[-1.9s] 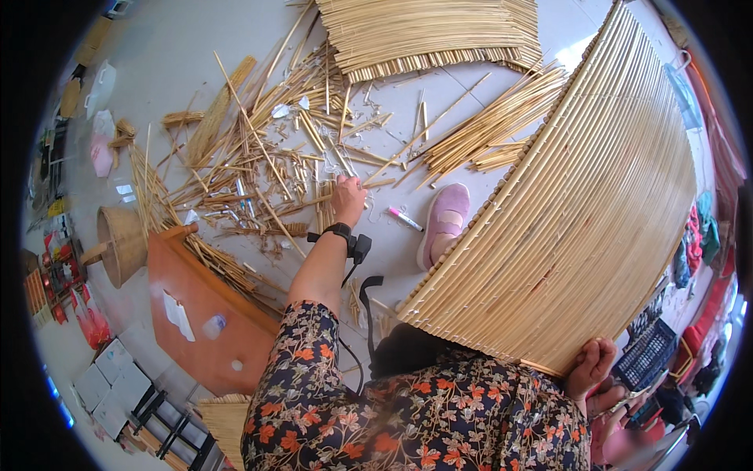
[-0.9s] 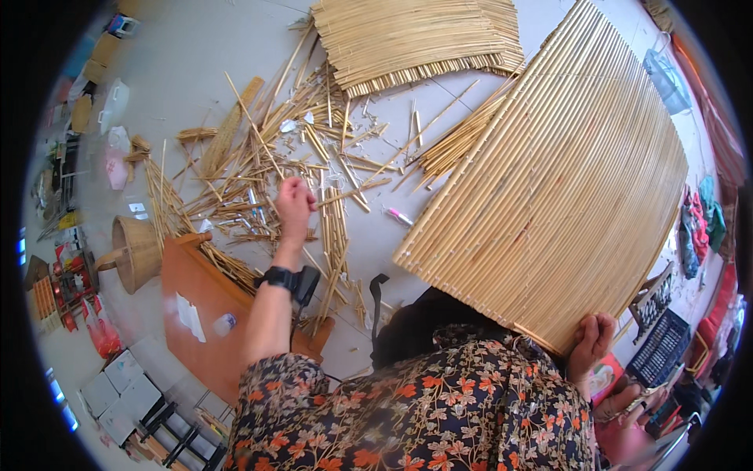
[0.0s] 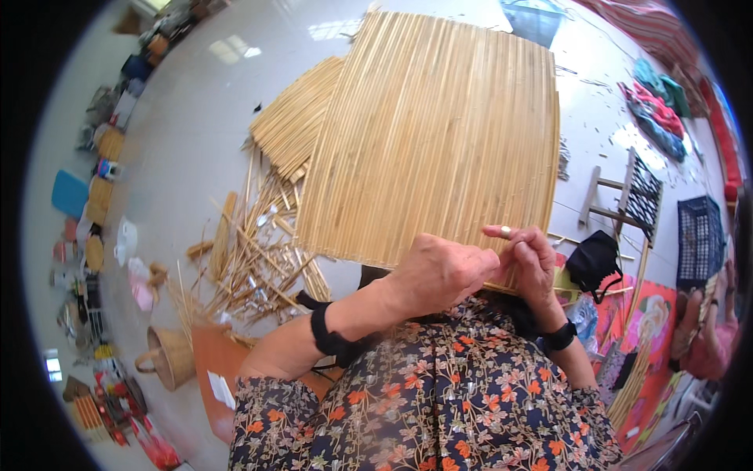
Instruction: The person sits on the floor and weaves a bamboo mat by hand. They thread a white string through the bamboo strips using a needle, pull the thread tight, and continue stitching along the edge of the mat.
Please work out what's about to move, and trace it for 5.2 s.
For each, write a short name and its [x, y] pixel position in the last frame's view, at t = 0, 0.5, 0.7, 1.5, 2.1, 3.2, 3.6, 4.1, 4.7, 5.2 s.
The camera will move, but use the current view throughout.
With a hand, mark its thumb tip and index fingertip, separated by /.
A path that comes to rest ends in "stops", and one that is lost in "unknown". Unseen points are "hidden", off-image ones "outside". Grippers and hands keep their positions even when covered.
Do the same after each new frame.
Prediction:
large woven bamboo mat: [435, 141] [454, 149] [449, 147] [439, 153] stops
white string: hidden [473, 249] [463, 255] [434, 274] [497, 263] [470, 254] [435, 224] [466, 232] [459, 226] [451, 229]
left hand: [485, 272]/[483, 269] [469, 256]/[470, 253] [494, 260]/[497, 254] [227, 274]/[228, 275] [495, 237]/[504, 232] [365, 264]/[361, 266] [193, 198]/[193, 203] [436, 183]/[436, 182] [450, 251]/[449, 248] [427, 226]/[431, 217]
right hand: [519, 241]/[512, 243] [522, 241]/[515, 245] [511, 239]/[506, 243] [531, 234]/[527, 239] [508, 240]/[500, 244] [564, 231]/[554, 234] [569, 227]/[560, 229] [541, 234]/[537, 231] [578, 199]/[583, 197] [432, 191]/[431, 197]

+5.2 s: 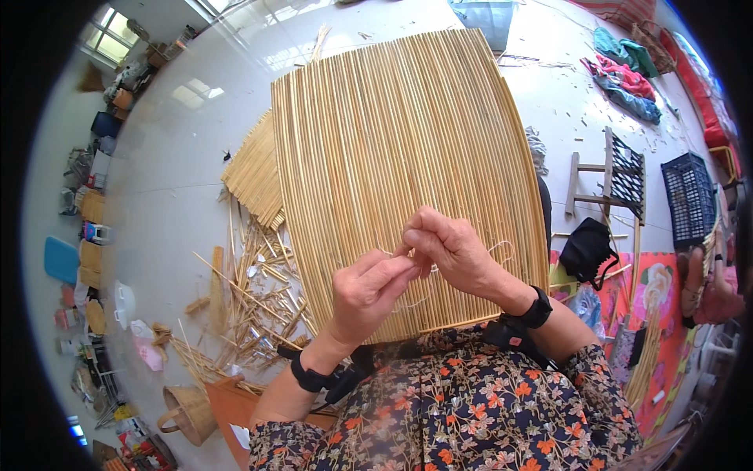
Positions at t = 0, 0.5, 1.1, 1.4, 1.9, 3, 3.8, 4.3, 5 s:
white string: [433, 268] [420, 256] [429, 256] [440, 256] [457, 250] [436, 255] [424, 265] [420, 267] [434, 259]
thin metal needle: hidden [461, 209] [474, 209] [481, 210] [493, 211] hidden hidden [428, 226] hidden
left hand: [409, 269]/[410, 260] [361, 235]/[360, 236] [268, 226]/[271, 221] [285, 232]/[276, 205] [438, 234]/[443, 231] [364, 227]/[362, 222] [409, 227]/[409, 222] [414, 237]/[412, 230] [404, 222]/[404, 225]
right hand: [407, 234]/[408, 239] [463, 211]/[461, 206] [574, 169]/[566, 172] [526, 198]/[519, 201] [498, 211]/[494, 213] [543, 205]/[538, 208] [435, 217]/[429, 208] [449, 230]/[445, 230] [457, 237]/[454, 238]

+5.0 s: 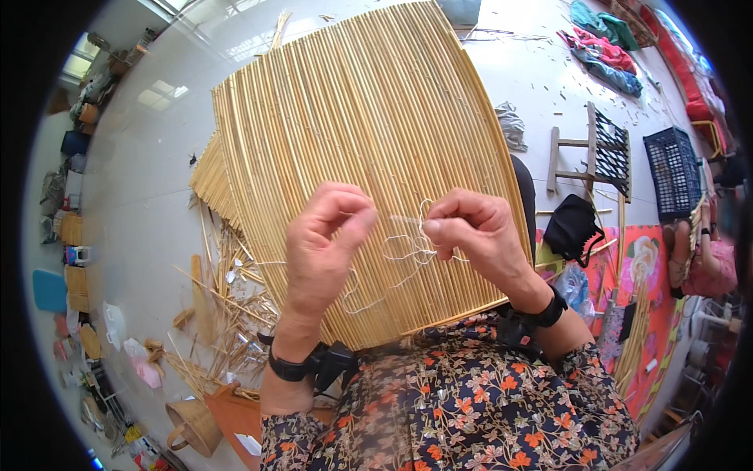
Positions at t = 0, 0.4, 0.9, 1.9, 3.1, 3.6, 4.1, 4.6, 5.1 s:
white string: [406, 250] [437, 233] [438, 244] [423, 241] [410, 265] stops
thin metal needle: hidden hidden hidden [350, 218] hidden [410, 221] [414, 228] stops
left hand: [371, 214]/[372, 217] [425, 268]/[430, 270] [380, 288]/[386, 288] [360, 229]/[366, 229] [402, 232]/[405, 229] [409, 237]/[416, 225] [417, 244]/[420, 232] stops
right hand: [428, 225]/[425, 227] [467, 223]/[460, 216] [536, 459]/[507, 445] [500, 405]/[478, 397] [416, 236]/[414, 232] [421, 225]/[424, 219] [427, 232]/[433, 231] stops

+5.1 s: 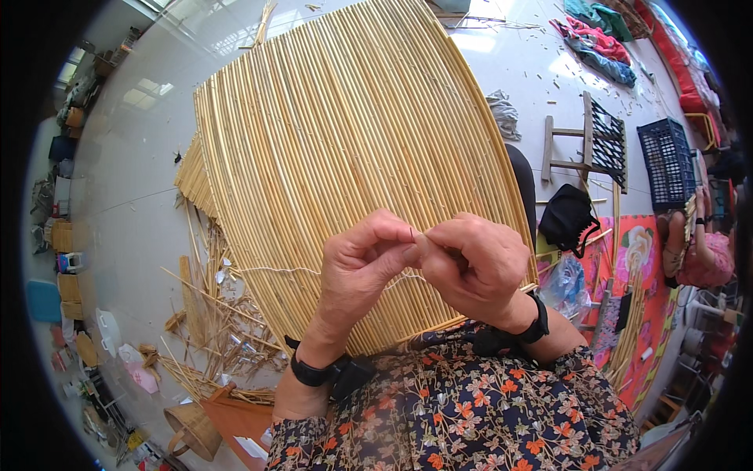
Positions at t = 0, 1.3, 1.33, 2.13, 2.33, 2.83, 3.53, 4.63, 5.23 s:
white string: [408, 276] [406, 276] [406, 276] [406, 277] [407, 276] [412, 267] [430, 262] [390, 277] [383, 280]
thin metal needle: [413, 234] [409, 236] [409, 236] [410, 238] [409, 237] hidden hidden [379, 232] hidden
left hand: [414, 252]/[415, 238] [410, 253]/[413, 239] [410, 253]/[413, 239] [410, 254]/[413, 240] [411, 252]/[414, 238] [403, 243]/[407, 232] [398, 232]/[403, 226] [386, 255]/[389, 239] [376, 250]/[376, 238]
right hand: [426, 239]/[435, 241] [422, 240]/[429, 242] [422, 241]/[430, 242] [419, 240]/[427, 239] [417, 237]/[426, 234] [428, 288]/[429, 283] outside [390, 235]/[387, 234] [387, 254]/[389, 245]

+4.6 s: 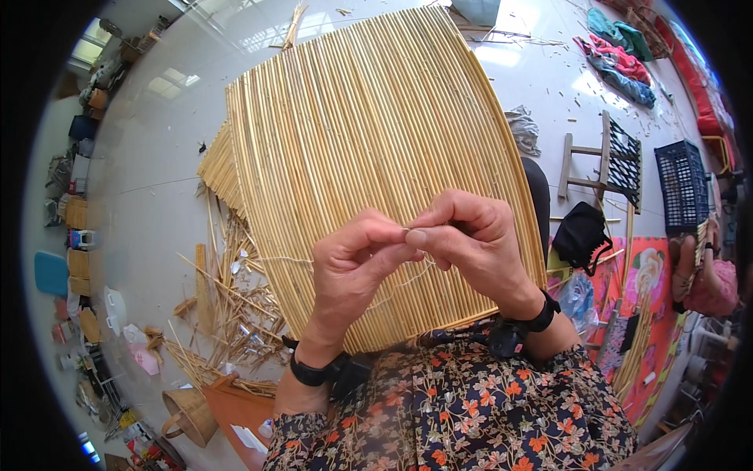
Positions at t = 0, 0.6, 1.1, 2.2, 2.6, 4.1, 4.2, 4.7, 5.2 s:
thin metal needle: [404, 230] hidden hidden [421, 235] [418, 234] [421, 239] stops
right hand: [415, 232]/[412, 231] [409, 250]/[412, 242] [422, 235]/[425, 231] [431, 245]/[438, 246] [429, 245]/[439, 245] [429, 249]/[437, 251] stops

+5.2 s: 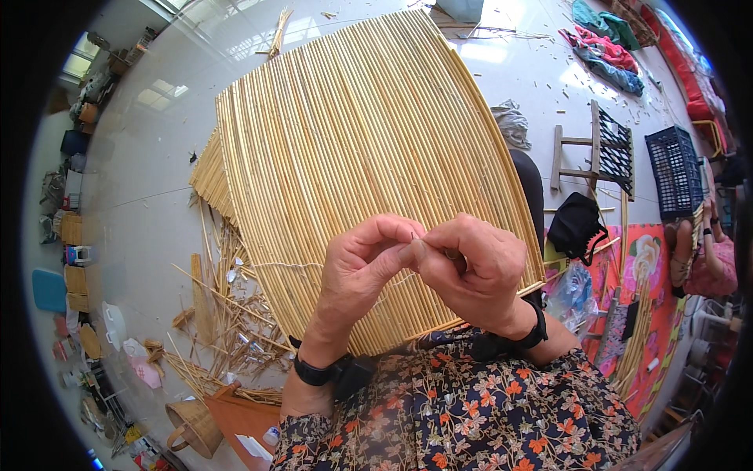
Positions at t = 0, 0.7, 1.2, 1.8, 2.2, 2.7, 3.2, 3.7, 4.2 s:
white string: [407, 277] [407, 275] [406, 275] [433, 240] [436, 229] [401, 252] [410, 257] [407, 249] [407, 266]
thin metal needle: [413, 237] hidden hidden hidden hidden hidden [402, 220] stops
left hand: [410, 250]/[418, 239] [408, 250]/[416, 236] [405, 247]/[413, 233] [397, 221]/[402, 218] [388, 218]/[392, 213] [377, 238]/[382, 203] [402, 238]/[403, 220] [388, 227]/[392, 220] [403, 234]/[410, 226]
right hand: [422, 244]/[431, 247] [417, 242]/[429, 243] [415, 241]/[420, 233] [535, 455]/[492, 448] [551, 459]/[513, 442] [421, 245]/[422, 243] [413, 233]/[411, 232] [414, 229]/[415, 226] [418, 226]/[428, 226]

